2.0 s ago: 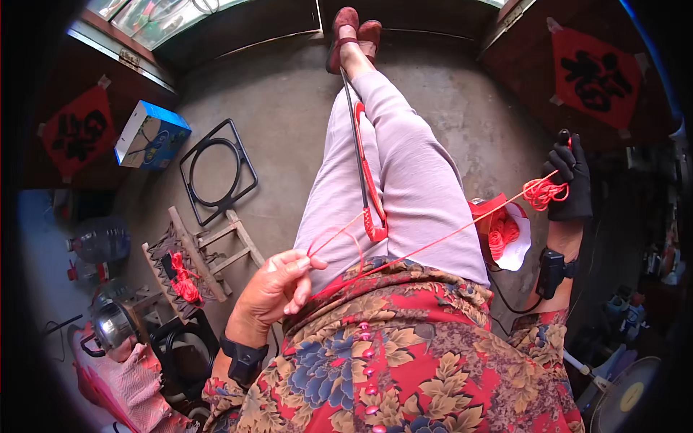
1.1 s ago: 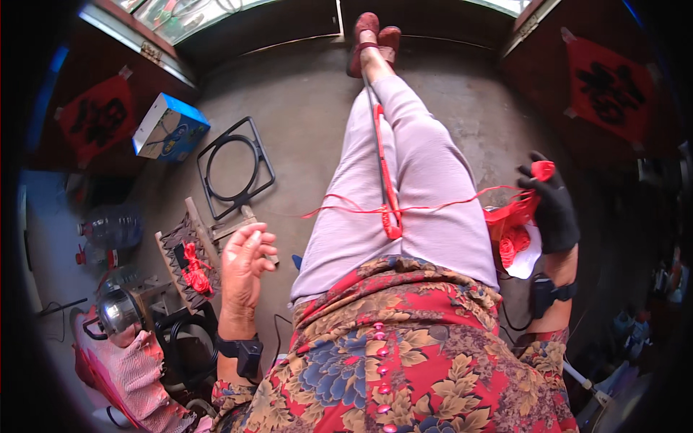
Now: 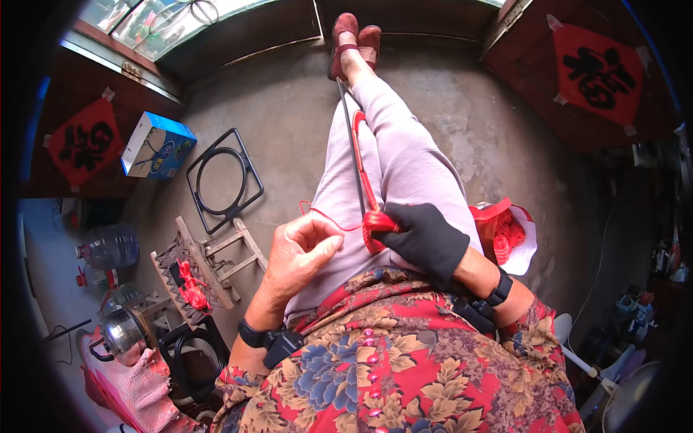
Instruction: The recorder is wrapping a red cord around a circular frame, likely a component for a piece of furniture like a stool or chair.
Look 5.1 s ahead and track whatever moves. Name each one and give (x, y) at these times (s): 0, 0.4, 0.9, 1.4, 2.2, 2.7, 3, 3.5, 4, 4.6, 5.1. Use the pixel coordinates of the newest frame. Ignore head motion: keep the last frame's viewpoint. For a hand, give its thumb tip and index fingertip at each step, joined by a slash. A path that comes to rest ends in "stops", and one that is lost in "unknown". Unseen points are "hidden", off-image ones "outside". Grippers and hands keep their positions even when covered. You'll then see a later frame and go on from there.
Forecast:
red cord bundle: (382, 223) (392, 209) (373, 246) (365, 255) (452, 204) (437, 217) (417, 201) (422, 229) (396, 279) (402, 213) (394, 286)
left hand: (340, 241)/(339, 235) (348, 229)/(350, 214) (349, 216)/(357, 223) (360, 228)/(361, 234) (387, 205)/(387, 185) (413, 220)/(411, 223) (417, 229)/(414, 228) (409, 241)/(409, 242) (399, 235)/(400, 238) (401, 246)/(404, 246) (399, 247)/(399, 248)
right hand: (378, 233)/(376, 215) (379, 226)/(380, 212) (372, 268)/(373, 247) (369, 265)/(369, 255) (453, 205)/(447, 186) (452, 228)/(449, 209) (440, 216)/(444, 194) (434, 235)/(432, 222) (424, 269)/(416, 255) (422, 230)/(417, 218) (423, 266)/(414, 250)

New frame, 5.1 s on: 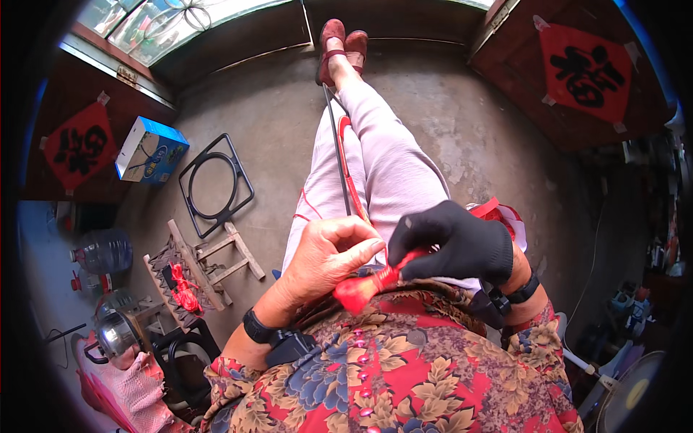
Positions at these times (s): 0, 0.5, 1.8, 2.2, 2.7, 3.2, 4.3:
red cord bundle: (377, 281) (373, 200) (329, 211) (201, 255) (341, 223) (351, 243) (373, 234)
left hand: (381, 243)/(382, 245) (374, 243)/(375, 242) (336, 213)/(336, 210) (155, 234)/(191, 223) (364, 243)/(349, 212) (343, 234)/(348, 228) (275, 259)/(300, 249)
right hand: (405, 261)/(396, 245) (398, 219)/(394, 206) (361, 225)/(357, 213) (329, 234)/(321, 210) (394, 243)/(386, 262) (373, 210)/(373, 215) (360, 247)/(364, 234)

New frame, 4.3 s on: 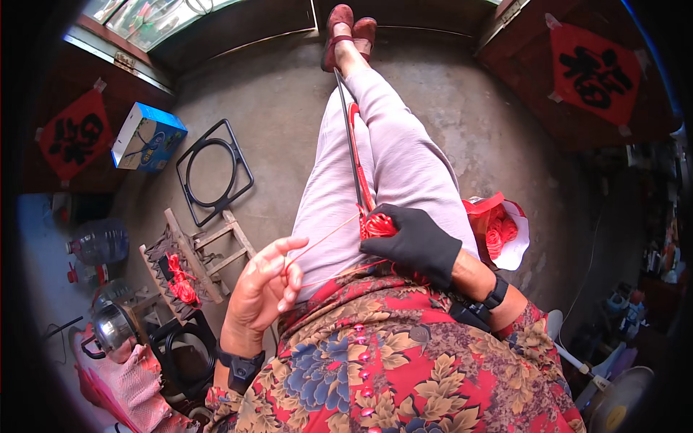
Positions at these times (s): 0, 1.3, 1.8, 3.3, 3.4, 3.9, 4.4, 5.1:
red cord bundle: (379, 226) (276, 201) (299, 219) (417, 221) (377, 222) (407, 210) (372, 214) (248, 210)
left hand: (278, 253)/(304, 241) (258, 188)/(276, 183) (315, 222)/(311, 200) (266, 228)/(305, 213) (281, 253)/(304, 242) (289, 222)/(311, 206) (359, 216)/(366, 202) (226, 197)/(244, 179)
right hand: (366, 240)/(370, 227) (378, 184)/(394, 136) (413, 202)/(398, 215) (396, 216)/(388, 214) (368, 232)/(365, 224) (399, 185)/(387, 186) (368, 205)/(366, 180) (391, 186)/(382, 199)

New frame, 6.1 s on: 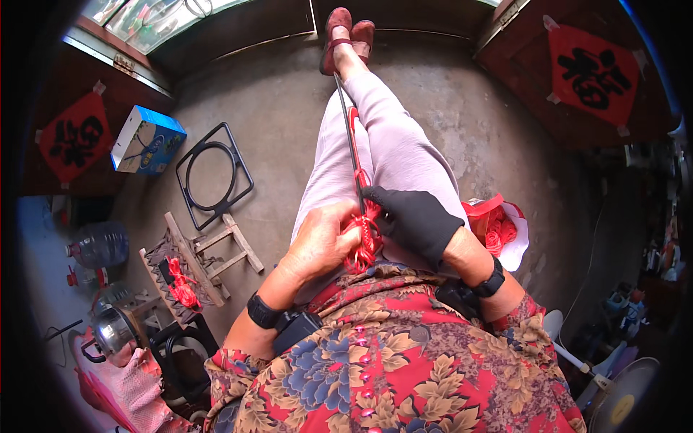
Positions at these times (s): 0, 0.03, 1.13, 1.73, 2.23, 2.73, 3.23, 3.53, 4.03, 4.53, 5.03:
red cord bundle: (364, 229) (363, 233) (406, 240) (377, 216) (285, 201) (274, 198) (352, 214) (356, 218) (370, 222) (415, 185) (443, 256)
left hand: (356, 227)/(358, 216) (359, 228)/(361, 215) (309, 278)/(320, 286) (358, 221)/(362, 202) (268, 198)/(285, 188) (276, 201)/(275, 184) (366, 234)/(344, 196) (347, 224)/(343, 216) (359, 227)/(358, 221) (349, 210)/(348, 191) (314, 199)/(361, 185)
right hand: (377, 218)/(373, 202) (378, 218)/(375, 202) (375, 215)/(378, 227) (369, 203)/(365, 200) (372, 197)/(381, 150) (395, 202)/(386, 215) (406, 213)/(396, 221) (402, 193)/(398, 169) (380, 224)/(374, 193) (413, 192)/(405, 179) (458, 212)/(423, 217)

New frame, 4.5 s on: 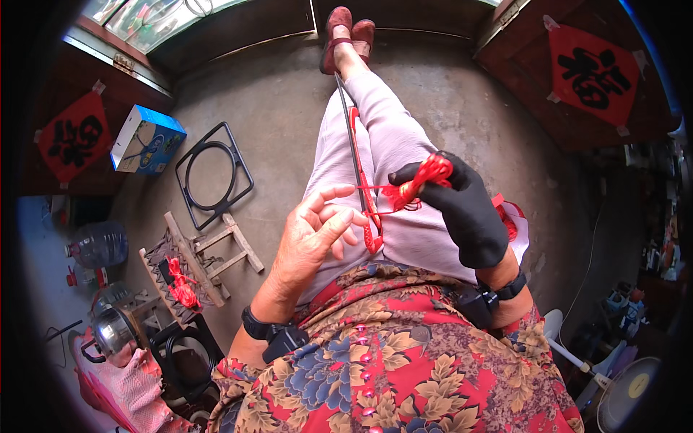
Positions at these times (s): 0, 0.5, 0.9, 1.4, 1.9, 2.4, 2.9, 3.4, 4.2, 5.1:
red cord bundle: (417, 184) (446, 256) (388, 224) (381, 242) (458, 222) (377, 261) (412, 219) (386, 229) (336, 233) (334, 232)
black metal frame partly wrapped in red: (358, 165) (358, 165) (358, 165) (358, 165) (358, 165) (363, 174) (369, 174) (366, 168) (359, 168) (359, 168)
left hand: (350, 210)/(349, 190) (315, 198)/(362, 184) (295, 225)/(324, 221) (329, 280)/(342, 281) (327, 275)/(337, 287) (360, 221)/(368, 226) (346, 242)/(354, 255) (362, 232)/(367, 213) (328, 241)/(328, 192) (338, 235)/(344, 208)
right hand: (415, 191)/(407, 179) (461, 212)/(426, 217) (367, 229)/(367, 227) (366, 263)/(373, 265) (460, 177)/(435, 186) (368, 282)/(379, 263) (404, 238)/(400, 229) (386, 221)/(382, 198) unknown

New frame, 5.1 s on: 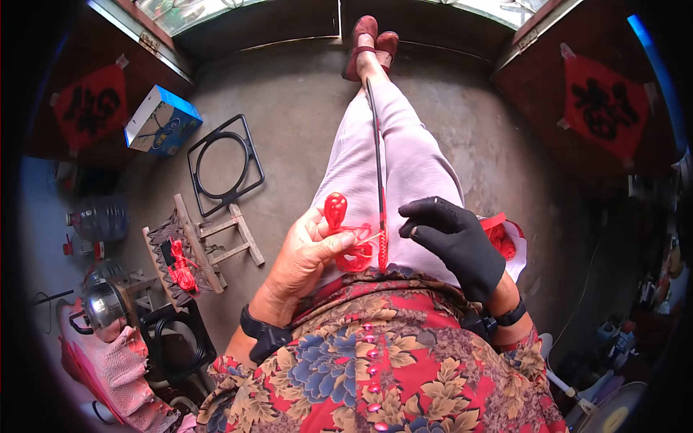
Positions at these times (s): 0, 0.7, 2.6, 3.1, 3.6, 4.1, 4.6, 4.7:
red cord bundle: (344, 229) (215, 273) (437, 248) (444, 236) (399, 223) (292, 213) (358, 226) (373, 224)
left hand: (349, 233)/(356, 208) (143, 210)/(189, 215) (302, 229)/(342, 227) (321, 292)/(331, 302) (375, 233)/(385, 220) (269, 202)/(290, 198) (379, 253)/(369, 218) (392, 252)/(379, 221)
right hand: (414, 234)/(403, 215) (384, 225)/(374, 219) (432, 247)/(413, 226) (441, 192)/(416, 198) (399, 215)/(399, 198) (400, 214)/(411, 162) (430, 232)/(421, 239) (435, 235)/(431, 249)

